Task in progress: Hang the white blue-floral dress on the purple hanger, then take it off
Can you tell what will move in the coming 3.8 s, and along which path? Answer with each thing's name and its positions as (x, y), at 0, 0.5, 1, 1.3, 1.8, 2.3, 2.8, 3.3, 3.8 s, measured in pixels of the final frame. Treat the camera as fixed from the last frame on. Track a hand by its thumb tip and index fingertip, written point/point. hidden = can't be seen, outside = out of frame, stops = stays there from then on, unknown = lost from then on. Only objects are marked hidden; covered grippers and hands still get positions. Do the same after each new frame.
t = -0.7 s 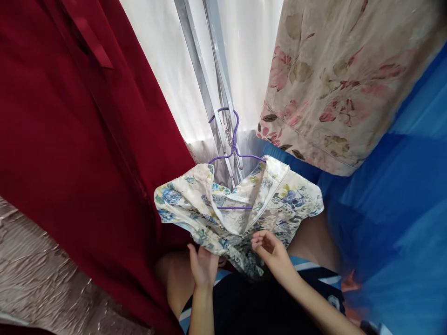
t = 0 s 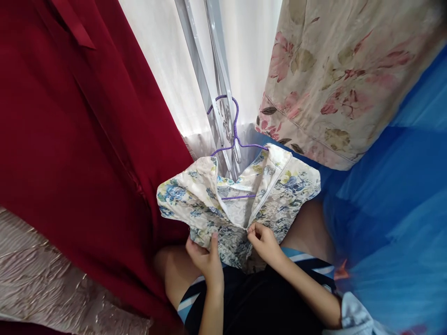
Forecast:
white blue-floral dress: (237, 212) (240, 207) (241, 206) (239, 203) (241, 200) (255, 211) (249, 219) (254, 222) (256, 207)
left hand: (215, 234)/(196, 229) (246, 245)/(248, 245) (254, 248)/(256, 248) (260, 251)/(262, 255) (248, 228)/(253, 224) (246, 164)/(246, 167) (244, 170)/(246, 173) (231, 152)/(234, 155) (158, 186)/(162, 187)
right hand: (249, 234)/(249, 238) (251, 244)/(254, 254) (249, 213)/(248, 221) (246, 176)/(243, 185) (250, 166)/(246, 173) (252, 174)/(252, 182) (246, 173)/(250, 182) (252, 190)/(263, 199) (266, 233)/(276, 241)

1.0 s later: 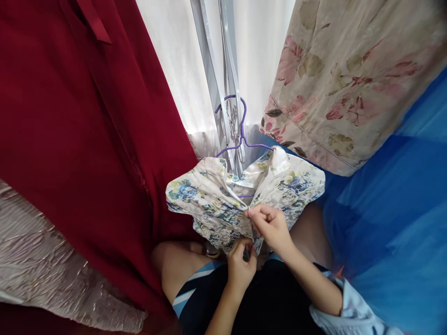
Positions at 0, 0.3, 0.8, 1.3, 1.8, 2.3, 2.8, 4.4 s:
white blue-floral dress: (241, 205) (240, 202) (243, 198) (256, 210) (249, 217) (254, 220) (256, 206) (274, 204)
left hand: (251, 248)/(254, 248) (258, 251)/(259, 255) (247, 227)/(253, 223) (250, 164)/(250, 167) (248, 170)/(250, 172) (237, 151)/(239, 154) (162, 180)/(166, 182) (247, 205)/(249, 191)
right hand: (249, 212)/(248, 220) (249, 175)/(246, 184) (253, 166)/(249, 172) (255, 174)/(254, 181) (249, 172)/(252, 181) (254, 189)/(264, 199) (265, 233)/(274, 242) (276, 196)/(272, 193)

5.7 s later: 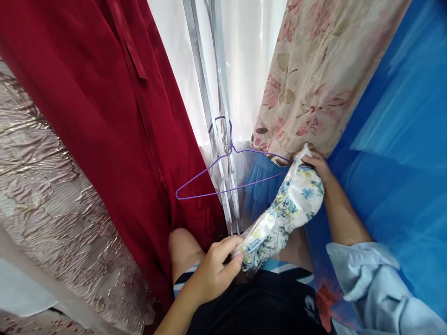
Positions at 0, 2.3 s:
white blue-floral dress: (281, 214) (248, 208)
left hand: (242, 256)/(246, 258) (198, 171)/(198, 171)
right hand: (301, 149)/(294, 161) (293, 162)/(273, 169)

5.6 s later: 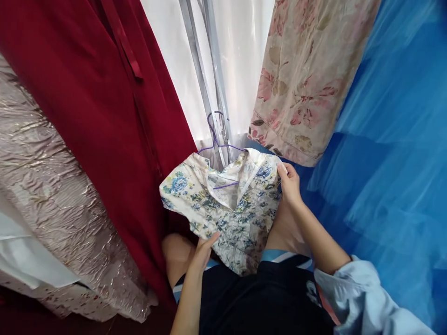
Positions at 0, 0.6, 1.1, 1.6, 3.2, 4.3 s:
white blue-floral dress: (227, 209) (221, 202) (224, 208) (224, 200) (226, 207) (245, 253)
right hand: (280, 167)/(280, 166) (228, 224)/(231, 228) (232, 238)/(236, 246) (230, 203)/(232, 210) (224, 184)/(229, 190) (237, 260)/(231, 242)

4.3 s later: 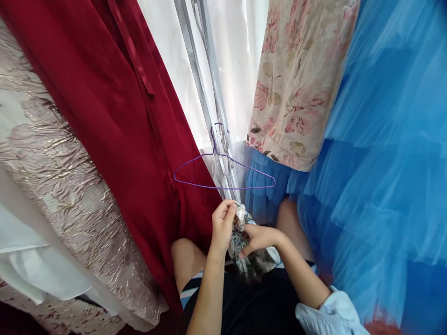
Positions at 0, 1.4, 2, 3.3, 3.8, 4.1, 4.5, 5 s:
white blue-floral dress: (250, 249) (255, 223) (244, 222) (233, 212) (228, 211) (227, 209) (232, 206) (234, 210)
left hand: (235, 204)/(236, 206) (228, 224)/(224, 231) (200, 226)/(205, 219) (178, 187)/(184, 180) (169, 184)/(178, 180) (167, 181)/(176, 177) (189, 158)/(197, 155) (184, 176)/(187, 176)
right hand: (242, 257)/(236, 241) (279, 175)/(279, 174) (260, 170)/(261, 180) unknown

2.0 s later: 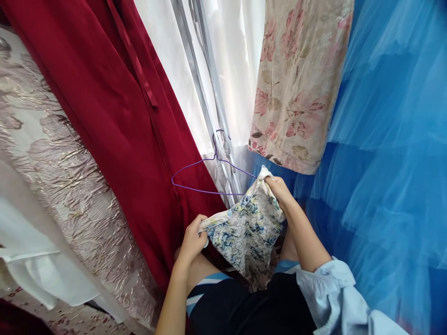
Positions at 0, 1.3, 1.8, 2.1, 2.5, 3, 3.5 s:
white blue-floral dress: (248, 228) (237, 217) (232, 216) (230, 215) (235, 212) (238, 215) (236, 215)
left hand: (203, 232)/(209, 225) (182, 193)/(188, 186) (174, 190)/(182, 185) (171, 187)/(180, 183) (192, 164)/(200, 161) (188, 182)/(191, 182) (196, 167)/(200, 167)

